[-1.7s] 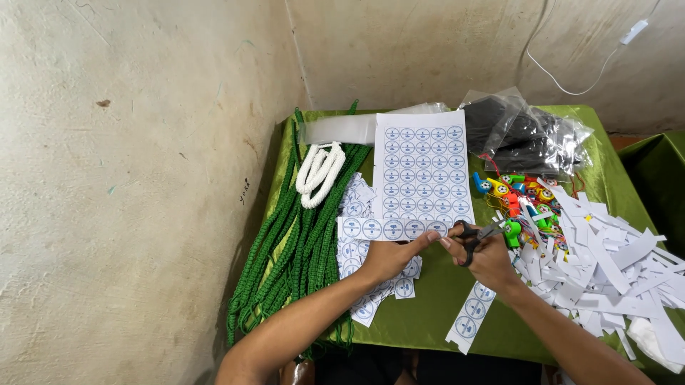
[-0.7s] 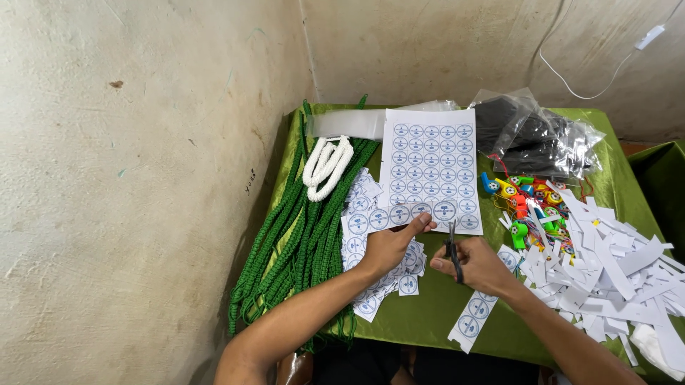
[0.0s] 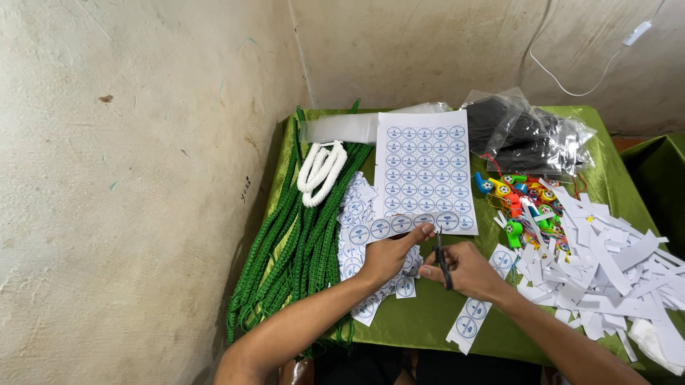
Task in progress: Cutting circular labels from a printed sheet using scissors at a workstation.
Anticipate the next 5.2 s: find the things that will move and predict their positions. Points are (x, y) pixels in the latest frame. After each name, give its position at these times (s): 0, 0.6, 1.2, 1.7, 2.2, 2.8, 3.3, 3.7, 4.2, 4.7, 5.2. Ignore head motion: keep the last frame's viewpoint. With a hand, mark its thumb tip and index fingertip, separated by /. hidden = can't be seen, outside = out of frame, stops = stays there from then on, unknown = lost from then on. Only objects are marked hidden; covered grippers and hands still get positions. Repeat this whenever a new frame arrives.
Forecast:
black-handled scissors: (440, 252) (441, 252) (440, 249) (442, 248) (442, 246) (460, 237) (448, 247) (447, 247) (462, 238) (485, 229) (460, 236)
paper strip of round blue labels: (401, 224) (406, 226) (406, 225) (408, 226) (407, 226) (385, 219) (377, 213) (378, 215) (391, 219) (409, 226) (403, 215)
single round blue label: hidden hidden hidden (455, 225) (454, 225) (447, 240) (432, 248) (418, 248) hidden hidden hidden
left hand: (427, 231)/(419, 242) (432, 235)/(418, 241) (434, 230)/(421, 249) (436, 235)/(420, 254) (437, 234)/(423, 249) (418, 232)/(418, 235) (408, 222)/(408, 227) (409, 223)/(410, 231) (417, 227)/(418, 237) (430, 234)/(423, 248) (418, 232)/(419, 235)
right hand: (420, 273)/(427, 272) (423, 270)/(430, 274) (421, 265)/(431, 279) (421, 262)/(431, 277) (419, 259)/(433, 281) (433, 244)/(440, 262) (425, 261)/(444, 254) (425, 265)/(436, 248) (432, 250)/(433, 238) (449, 234)/(449, 234) (437, 244)/(437, 255)

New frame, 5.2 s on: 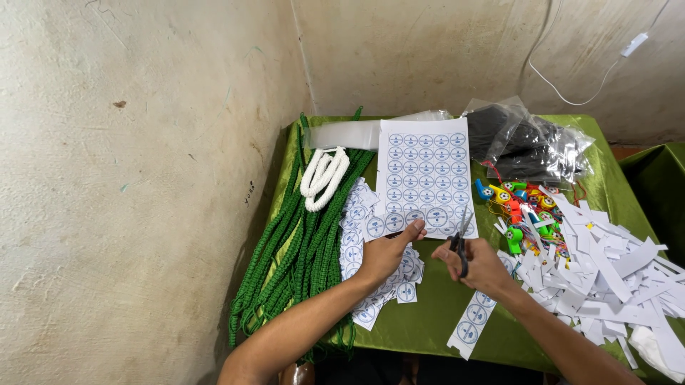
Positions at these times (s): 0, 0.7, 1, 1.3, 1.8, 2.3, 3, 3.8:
black-handled scissors: (460, 242) (443, 260) (444, 258) (443, 259) (442, 258) (441, 255) (442, 252) (454, 246)
paper strip of round blue labels: (405, 220) (415, 229) (418, 231) (419, 231) (419, 230) (417, 229) (411, 231) (397, 222)
single round blue label: hidden hidden hidden hidden hidden (452, 227) (454, 229) (435, 254)
left hand: (419, 237)/(420, 240) (434, 232)/(423, 252) (433, 245)/(420, 247) (431, 247)/(423, 243) (431, 249)/(421, 245) (431, 239)/(420, 253) (431, 245)/(422, 246) (418, 229)/(420, 229)
right hand: (438, 250)/(438, 261) (424, 276)/(429, 279) (423, 274)/(430, 278) (425, 274)/(432, 278) (424, 274)/(432, 280) (421, 269)/(431, 286) (421, 265)/(431, 287) (435, 256)/(444, 256)

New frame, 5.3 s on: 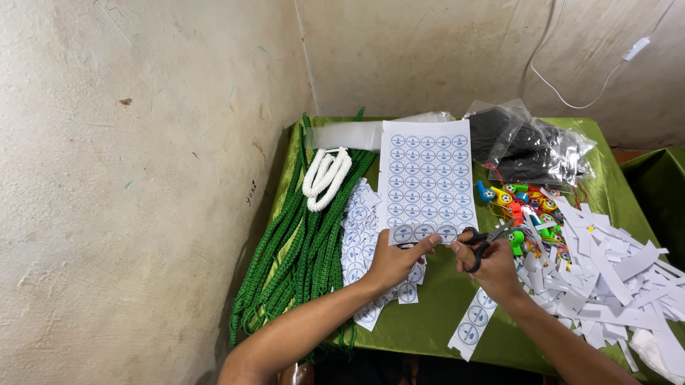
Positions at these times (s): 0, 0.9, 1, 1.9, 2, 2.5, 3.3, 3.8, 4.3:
black-handled scissors: (488, 237) (444, 259) (444, 259) (444, 257) (444, 258) (444, 255) (445, 253) (464, 243) (439, 261)
paper strip of round blue labels: (424, 234) (426, 227) (426, 227) (431, 231) (431, 231) (429, 230) (421, 233) (409, 225) (405, 221)
single round blue label: hidden hidden hidden hidden hidden (455, 228) (457, 231) (433, 254) (419, 248)
left hand: (438, 237)/(435, 245) (434, 232)/(430, 239) (435, 234)/(430, 242) (437, 236)/(434, 240) (437, 236)/(432, 241) (437, 236)/(435, 239) (438, 239)/(433, 245) (422, 225)/(424, 229) (417, 220)/(420, 227)
right hand: (453, 244)/(454, 246) (424, 279)/(431, 279) (425, 280)/(432, 281) (427, 275)/(436, 281) (428, 275)/(437, 280) (424, 271)/(435, 289) (424, 266)/(435, 289) (438, 252)/(442, 265) (419, 278)/(425, 253)

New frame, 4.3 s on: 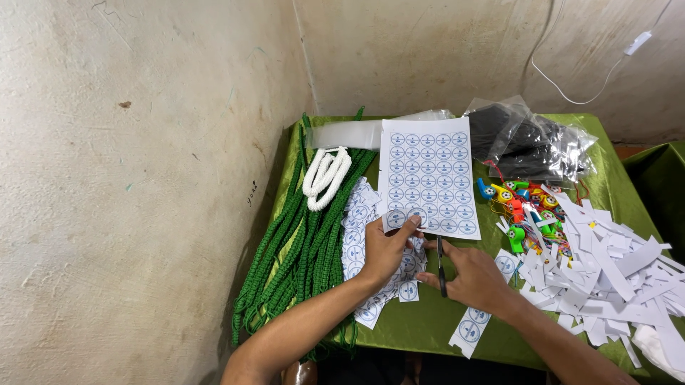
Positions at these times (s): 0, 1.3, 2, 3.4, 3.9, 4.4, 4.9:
black-handled scissors: (440, 259) (435, 265) (432, 266) (497, 232) (449, 256) stops
paper strip of round blue labels: (405, 219) (406, 221) (407, 221) (437, 228) (432, 222) (438, 230) (438, 231)
left hand: (417, 218)/(420, 225) (419, 221)/(419, 230) (420, 222)/(420, 232) (434, 232)/(431, 237) (431, 228)/(429, 221) (434, 238)/(431, 230) (435, 239)/(430, 230)
right hand: (419, 276)/(426, 251) (415, 287)/(423, 255) (413, 285)/(422, 250) (459, 234)/(459, 233) (429, 271)/(433, 280) stops

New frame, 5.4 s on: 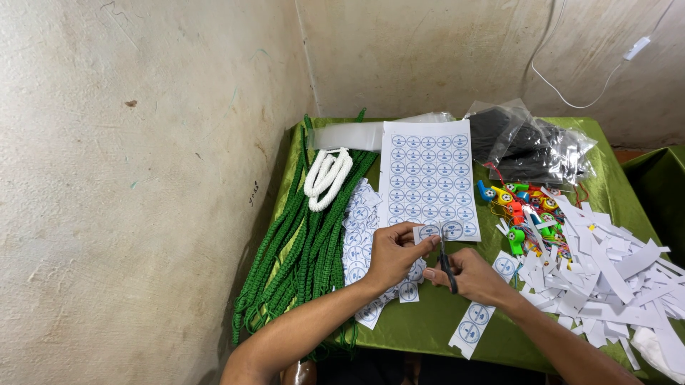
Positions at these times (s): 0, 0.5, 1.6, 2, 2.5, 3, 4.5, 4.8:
black-handled scissors: (444, 257) (443, 255) (443, 252) (460, 247) (446, 258) (445, 258) (487, 235) (495, 230)
paper strip of round blue labels: (438, 232) (434, 230) (425, 232) (413, 223) (412, 221) (414, 223) (440, 235) (442, 231)
single round blue label: hidden (451, 228) (451, 231) (436, 254) (420, 251) (419, 251) hidden hidden
left hand: (435, 241)/(431, 230) (433, 239)/(428, 229) (434, 241)/(430, 229) (420, 224)/(421, 217) (417, 222)/(419, 214) (420, 223)/(422, 217) (439, 240)/(433, 229) (438, 237)/(436, 235)
right hand: (428, 277)/(437, 288) (424, 272)/(439, 292) (423, 268)/(444, 292) (436, 255)/(445, 262) (423, 276)/(427, 262) (422, 277)/(426, 259) (451, 242)/(455, 238) (460, 236)/(461, 234)

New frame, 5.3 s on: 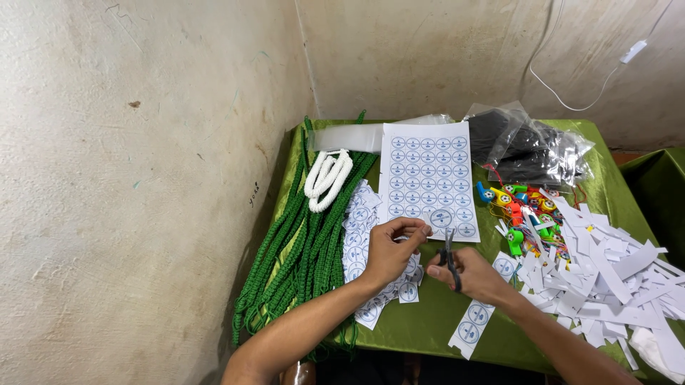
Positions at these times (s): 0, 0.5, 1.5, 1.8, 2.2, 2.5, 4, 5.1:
single round blue label: (441, 218) (453, 231) (453, 232) (452, 232) (451, 232) (451, 232) (451, 235) (429, 253)
left hand: (430, 228)/(427, 226) (436, 239)/(434, 232) (438, 244)/(435, 233) (437, 243)/(434, 233) (437, 242)/(433, 233) (437, 242)/(433, 234) (434, 243)/(435, 236) (420, 224)/(420, 221)
right hand: (428, 271)/(432, 276) (428, 282)/(436, 284) (429, 276)/(439, 287) (424, 273)/(437, 290) (422, 274)/(438, 291) (424, 275)/(440, 291) (420, 273)/(439, 292) (428, 267)/(439, 265)

